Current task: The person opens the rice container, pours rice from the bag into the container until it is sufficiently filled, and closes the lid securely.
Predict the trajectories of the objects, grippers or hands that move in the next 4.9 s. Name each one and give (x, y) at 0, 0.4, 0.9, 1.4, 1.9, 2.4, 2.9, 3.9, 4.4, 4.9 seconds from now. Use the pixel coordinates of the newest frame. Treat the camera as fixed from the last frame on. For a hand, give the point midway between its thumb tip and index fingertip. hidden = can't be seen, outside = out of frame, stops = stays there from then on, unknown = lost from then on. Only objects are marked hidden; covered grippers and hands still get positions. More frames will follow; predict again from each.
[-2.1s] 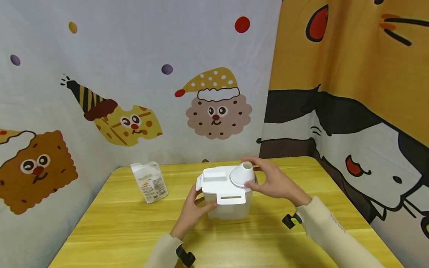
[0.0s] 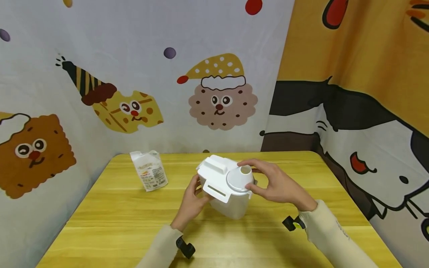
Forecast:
left hand: (212, 183) (211, 181) (210, 176) (208, 176) (211, 181) (213, 184) stops
right hand: (243, 177) (240, 180) (233, 183) (232, 182) (231, 193) (233, 194) (234, 190) (237, 191) (238, 195) (233, 194)

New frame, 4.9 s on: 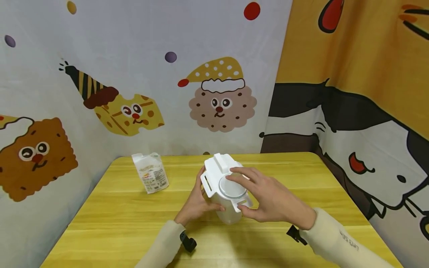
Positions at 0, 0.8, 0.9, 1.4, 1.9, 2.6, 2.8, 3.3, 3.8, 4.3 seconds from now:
clear plastic rice container: (227, 210) (227, 210) (228, 210) (227, 210) (228, 210) (227, 210) (227, 209) (227, 204) (226, 195) (227, 192)
white container lid with spout: (224, 179) (226, 181) (226, 181) (226, 181) (226, 181) (226, 180) (227, 180) (229, 173) (242, 166) (256, 162)
right hand: (234, 194) (229, 164) (228, 161) (221, 158) (218, 163) (218, 163) (218, 162) (222, 153) (238, 145) (253, 141)

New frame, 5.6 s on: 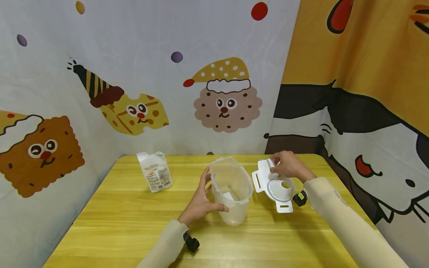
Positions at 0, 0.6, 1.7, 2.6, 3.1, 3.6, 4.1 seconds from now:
white container lid with spout: (274, 184) (277, 193) stops
right hand: (272, 165) (274, 175) (274, 176) (259, 181) (247, 190) (241, 192) (241, 193)

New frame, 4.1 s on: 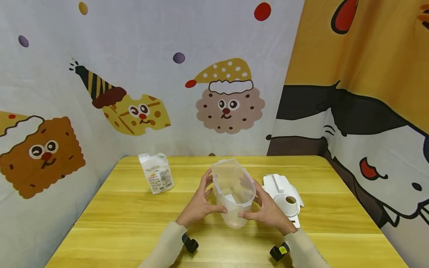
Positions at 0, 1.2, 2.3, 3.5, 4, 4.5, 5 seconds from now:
white printed rice bag: (157, 173) (157, 173) (156, 173) (157, 173) (165, 177) (169, 176) (169, 173)
left hand: (220, 188) (171, 175) (153, 172) (162, 177) (170, 180) (174, 181) (174, 180)

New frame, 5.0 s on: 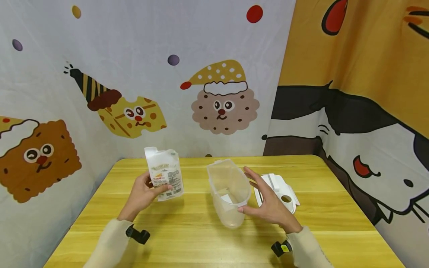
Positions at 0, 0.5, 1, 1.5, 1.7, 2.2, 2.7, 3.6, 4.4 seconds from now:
white printed rice bag: (165, 174) (165, 172) (168, 171) (174, 172) (175, 172) (178, 176) (180, 177) (187, 176) (190, 174)
left hand: (170, 181) (170, 179) (172, 179) (176, 181) (177, 182) (178, 184) (181, 180) (186, 176) (183, 176)
right hand: (243, 189) (236, 185) (217, 181) (193, 182) (190, 182) (186, 184) (188, 184) (194, 182) (196, 180)

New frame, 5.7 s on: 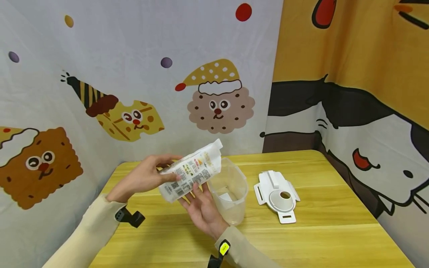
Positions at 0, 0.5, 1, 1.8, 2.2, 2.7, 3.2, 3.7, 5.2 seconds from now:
left hand: (184, 169) (183, 169) (182, 169) (181, 169) (181, 169) (181, 168) (182, 167) (181, 166) (175, 171)

